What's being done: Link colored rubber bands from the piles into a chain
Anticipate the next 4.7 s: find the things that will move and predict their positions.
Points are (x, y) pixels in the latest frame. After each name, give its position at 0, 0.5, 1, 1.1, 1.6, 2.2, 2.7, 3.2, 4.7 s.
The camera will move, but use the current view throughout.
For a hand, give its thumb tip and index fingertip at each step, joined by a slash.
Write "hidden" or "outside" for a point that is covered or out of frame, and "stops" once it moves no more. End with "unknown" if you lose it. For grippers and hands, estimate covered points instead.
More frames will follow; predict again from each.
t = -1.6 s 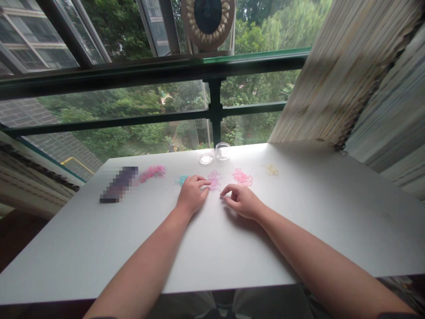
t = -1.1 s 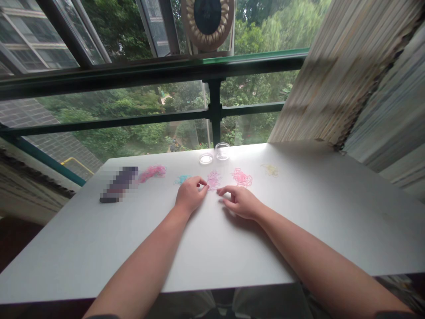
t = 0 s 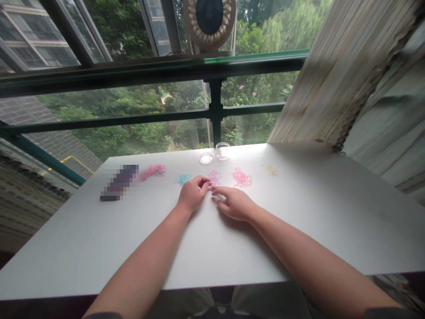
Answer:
left hand: (209, 184)/(211, 183) (208, 186)/(209, 184) (205, 185)/(207, 184) (206, 187)/(208, 186) (207, 191)/(211, 190) (151, 179)/(153, 180) (161, 181)/(162, 177) (161, 183)/(162, 184) (216, 196)/(213, 193)
right hand: (220, 203)/(211, 197) (220, 206)/(211, 201) (218, 205)/(212, 198) (219, 203)/(212, 195) (226, 200)/(219, 193) (226, 204)/(228, 207) (224, 206)/(227, 209) (224, 206)/(226, 210) (224, 200)/(221, 197)

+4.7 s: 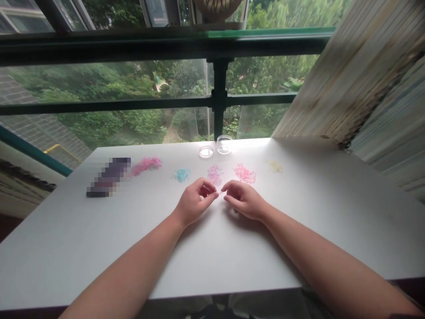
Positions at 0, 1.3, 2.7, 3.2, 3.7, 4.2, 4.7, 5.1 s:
small pink rubber band: hidden (222, 198) (221, 200) (222, 199) (223, 198) (224, 200) (225, 199) (245, 178)
left hand: (218, 194)/(215, 192) (218, 200)/(219, 201) (220, 201)/(219, 201) (218, 199)/(218, 200) (219, 200)/(219, 201) (222, 204)/(221, 205) stops
right hand: (226, 199)/(223, 195) (228, 199)/(227, 200) (227, 201)/(227, 202) (228, 200)/(227, 202) (229, 200)/(228, 200) (229, 201)/(228, 202) (231, 199)/(229, 199) (250, 179)/(247, 179)

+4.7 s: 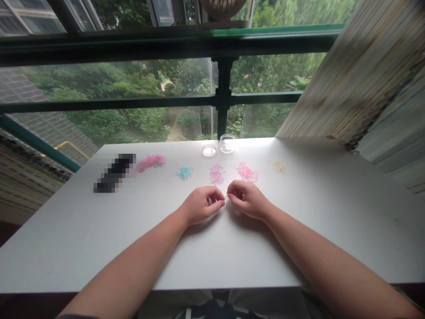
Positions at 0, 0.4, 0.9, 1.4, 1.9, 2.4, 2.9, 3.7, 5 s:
small pink rubber band: (226, 197) (247, 178) (252, 176) hidden hidden hidden hidden hidden hidden
left hand: (223, 203)/(224, 203) (222, 203)/(222, 204) (221, 203)/(221, 204) (221, 203)/(221, 204) (221, 204)/(218, 207) (203, 185)/(197, 189) (117, 174)/(116, 168) (95, 181)/(98, 175) (140, 180)/(138, 175)
right hand: (232, 197)/(231, 197) (252, 178)/(249, 178) (256, 176)/(253, 177) (257, 176)/(251, 176) (232, 201)/(234, 202) (229, 198)/(236, 204) (228, 198)/(235, 204) (227, 197)/(235, 204) (228, 201)/(232, 205)

